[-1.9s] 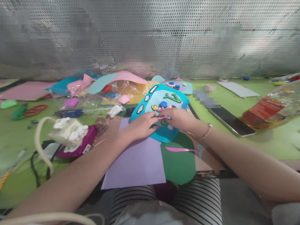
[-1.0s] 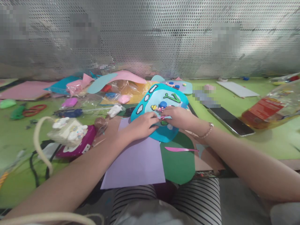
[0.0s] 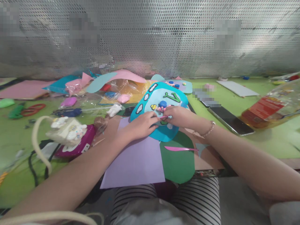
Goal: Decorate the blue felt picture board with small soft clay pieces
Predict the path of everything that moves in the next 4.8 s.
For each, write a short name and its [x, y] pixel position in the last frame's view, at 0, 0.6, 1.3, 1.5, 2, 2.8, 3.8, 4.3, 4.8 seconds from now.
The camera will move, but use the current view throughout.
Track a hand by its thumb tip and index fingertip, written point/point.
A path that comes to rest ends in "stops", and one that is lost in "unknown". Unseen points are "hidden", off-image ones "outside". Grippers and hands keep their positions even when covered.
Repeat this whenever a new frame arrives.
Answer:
right hand: [166, 119]/[165, 121] [165, 119]/[164, 120] [166, 118]/[166, 119] [166, 118]/[166, 120] [166, 119]/[166, 119] [168, 117]/[168, 117] stops

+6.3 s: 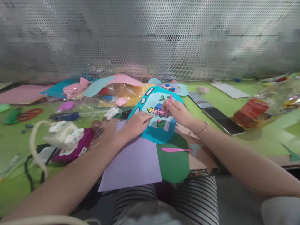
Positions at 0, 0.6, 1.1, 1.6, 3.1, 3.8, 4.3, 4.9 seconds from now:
small pink sculpting tool: [169, 104] [161, 113] [162, 113] [162, 113] [163, 110] stops
left hand: [151, 119]/[155, 119] [156, 128]/[156, 130] [155, 129]/[156, 131] [155, 129]/[155, 133] stops
right hand: [164, 100]/[163, 112] [156, 115]/[159, 118] [156, 115]/[158, 119] [156, 114]/[158, 118] [157, 113]/[158, 118] stops

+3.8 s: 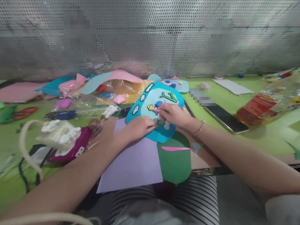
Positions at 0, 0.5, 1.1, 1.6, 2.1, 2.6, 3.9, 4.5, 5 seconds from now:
blue felt picture board: [157, 111] [157, 111] [157, 111] [157, 111] [157, 111] [157, 111] [158, 111] [163, 118] [159, 132]
small pink sculpting tool: [164, 108] [165, 106] [165, 105] [164, 107] [165, 106] [165, 106] [182, 97] hidden hidden
left hand: [156, 128]/[154, 131] [156, 128]/[154, 131] [156, 128]/[154, 132] [156, 128]/[154, 132] [156, 128]/[154, 131] [156, 128]/[154, 132] [140, 109]/[138, 113] [145, 114]/[142, 116] [140, 115]/[140, 119]
right hand: [156, 111]/[159, 116] [158, 109]/[161, 116] [158, 109]/[161, 116] [157, 110]/[158, 116] [158, 109]/[160, 115] [158, 109]/[162, 116] [180, 98]/[179, 97] [183, 98]/[182, 98] [184, 111]/[190, 115]

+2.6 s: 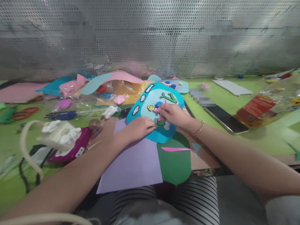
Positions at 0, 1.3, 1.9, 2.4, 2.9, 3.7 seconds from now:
blue felt picture board: [157, 112] [158, 112] [163, 119] [159, 133] [154, 137] [155, 138]
small pink sculpting tool: [165, 106] [182, 98] hidden hidden [177, 107] hidden
left hand: [156, 128]/[154, 132] [140, 110]/[138, 114] [145, 115]/[142, 116] [140, 116]/[140, 119] [142, 116]/[141, 118] [143, 116]/[142, 118]
right hand: [158, 110]/[162, 117] [180, 99]/[179, 98] [183, 99]/[182, 99] [184, 112]/[190, 115] [173, 109]/[183, 116] [178, 94]/[184, 96]

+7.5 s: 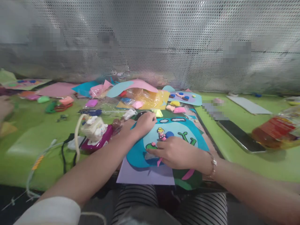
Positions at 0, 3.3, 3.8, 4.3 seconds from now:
blue felt picture board: [167, 142] [168, 141] [180, 141] [184, 141]
small pink sculpting tool: [159, 161] [197, 107] [202, 115] [197, 108]
left hand: [156, 122]/[155, 123] [155, 119]/[153, 120] [160, 119]/[158, 121] [168, 129]/[166, 131]
right hand: [159, 157]/[148, 152] [192, 114]/[198, 113] [198, 121]/[197, 117] [199, 107]/[193, 109]

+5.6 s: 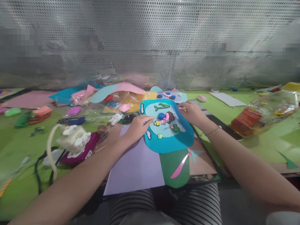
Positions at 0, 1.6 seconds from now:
small pink sculpting tool: [183, 109] [170, 127]
left hand: [152, 121]/[156, 121] [149, 124]/[144, 117]
right hand: [181, 109]/[177, 108] [169, 121]/[161, 124]

